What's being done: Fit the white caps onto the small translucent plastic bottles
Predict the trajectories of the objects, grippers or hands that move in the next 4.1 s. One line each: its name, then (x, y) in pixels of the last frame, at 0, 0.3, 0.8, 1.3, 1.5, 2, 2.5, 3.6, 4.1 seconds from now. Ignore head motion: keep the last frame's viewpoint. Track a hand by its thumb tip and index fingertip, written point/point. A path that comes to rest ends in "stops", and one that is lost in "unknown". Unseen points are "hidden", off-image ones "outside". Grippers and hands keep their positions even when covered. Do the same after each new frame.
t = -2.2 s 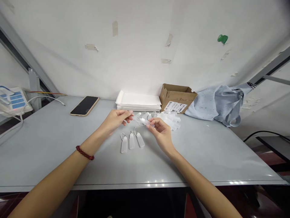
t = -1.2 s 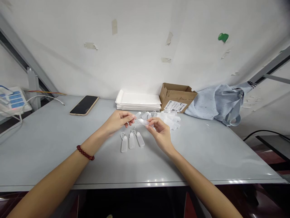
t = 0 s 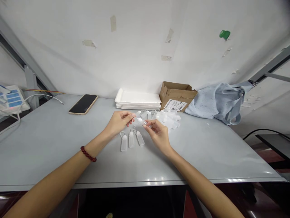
left hand: (136, 114)/(135, 119) (137, 115)/(136, 120) (138, 116)/(136, 121) (138, 118)/(136, 124) (137, 116)/(136, 121) (136, 117)/(134, 122) (137, 119)/(134, 125) (137, 118)/(135, 124) (138, 121)/(135, 126)
right hand: (145, 126)/(147, 127) (145, 127)/(146, 127) (145, 127)/(145, 128) (145, 128)/(143, 129) (145, 128)/(143, 129) (147, 127)/(144, 128) (148, 128)/(145, 131) (150, 127)/(147, 132) (148, 130)/(145, 135)

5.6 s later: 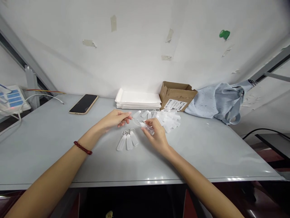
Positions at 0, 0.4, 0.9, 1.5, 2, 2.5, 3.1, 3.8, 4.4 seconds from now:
left hand: (133, 114)/(132, 122) (137, 119)/(133, 125) (138, 121)/(134, 126) (138, 120)/(134, 126) (139, 121)/(134, 127) (139, 123)/(136, 128) stops

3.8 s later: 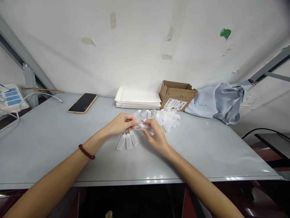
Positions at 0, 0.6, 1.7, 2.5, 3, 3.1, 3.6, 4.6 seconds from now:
small translucent bottle with white cap: (144, 126) (145, 126) (144, 128) (141, 130) (139, 133) (139, 135) (143, 134) (143, 134)
left hand: (140, 122)/(135, 128) (140, 121)/(136, 127) (140, 124)/(137, 129) (138, 124)/(134, 129) (135, 125)/(132, 129) (135, 125)/(132, 129) (134, 128)/(131, 131) (135, 130)/(132, 133)
right hand: (144, 128)/(143, 125) (144, 128)/(144, 124) (144, 130)/(143, 127) (141, 133)/(139, 126) (137, 135)/(139, 131) (140, 131)/(142, 129) (151, 128)/(150, 126) (151, 120)/(151, 117)

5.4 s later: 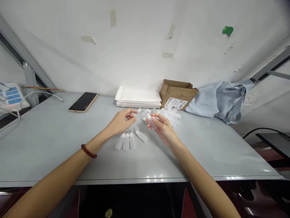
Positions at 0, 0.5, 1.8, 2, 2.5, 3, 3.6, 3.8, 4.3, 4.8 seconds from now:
small translucent bottle with white cap: (151, 122) (151, 123) (150, 124) (150, 125) (149, 126) (149, 127) (148, 127) (148, 127) (149, 126) (149, 129)
left hand: (137, 119)/(138, 115) (139, 115)/(140, 116) (142, 118)/(141, 122) (142, 118)/(141, 122) (142, 120)/(141, 124) (142, 122)/(140, 126) (142, 123)/(141, 127) (143, 123)/(141, 128) (142, 120)/(140, 126) (143, 124)/(140, 129)
right hand: (152, 117)/(152, 116) (151, 117)/(150, 117) (150, 118)/(149, 118) (150, 118)/(149, 119) (149, 118)/(149, 119) (149, 119)/(149, 120) (148, 119)/(148, 121) stops

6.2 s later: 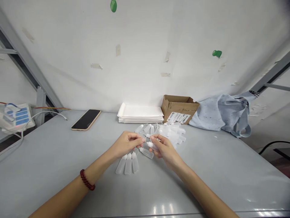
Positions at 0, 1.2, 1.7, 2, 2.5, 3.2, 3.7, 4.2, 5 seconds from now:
small translucent bottle with white cap: (152, 146) (146, 152) stops
small translucent bottle with white cap: hidden (152, 137) (150, 136) (149, 142) (148, 142) (150, 139) stops
left hand: (146, 139)/(143, 146) (137, 132)/(136, 138) (139, 133)/(138, 140) (140, 135)/(141, 140) (138, 132)/(139, 137) (140, 129)/(139, 133) (141, 131)/(141, 132) (141, 132)/(143, 133) (142, 133)/(143, 135)
right hand: (150, 135)/(151, 140) (143, 150)/(142, 149) (154, 140)/(148, 137) (149, 145)/(146, 141) (148, 142)/(146, 138) (150, 137)/(149, 137) stops

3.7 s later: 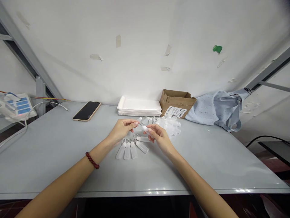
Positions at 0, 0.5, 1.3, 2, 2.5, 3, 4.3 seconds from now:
left hand: (139, 122)/(140, 124) (140, 123)/(141, 125) (140, 124)/(141, 126) (140, 127)/(141, 130) (140, 122)/(141, 125) (141, 126)/(140, 130) (142, 125)/(140, 129)

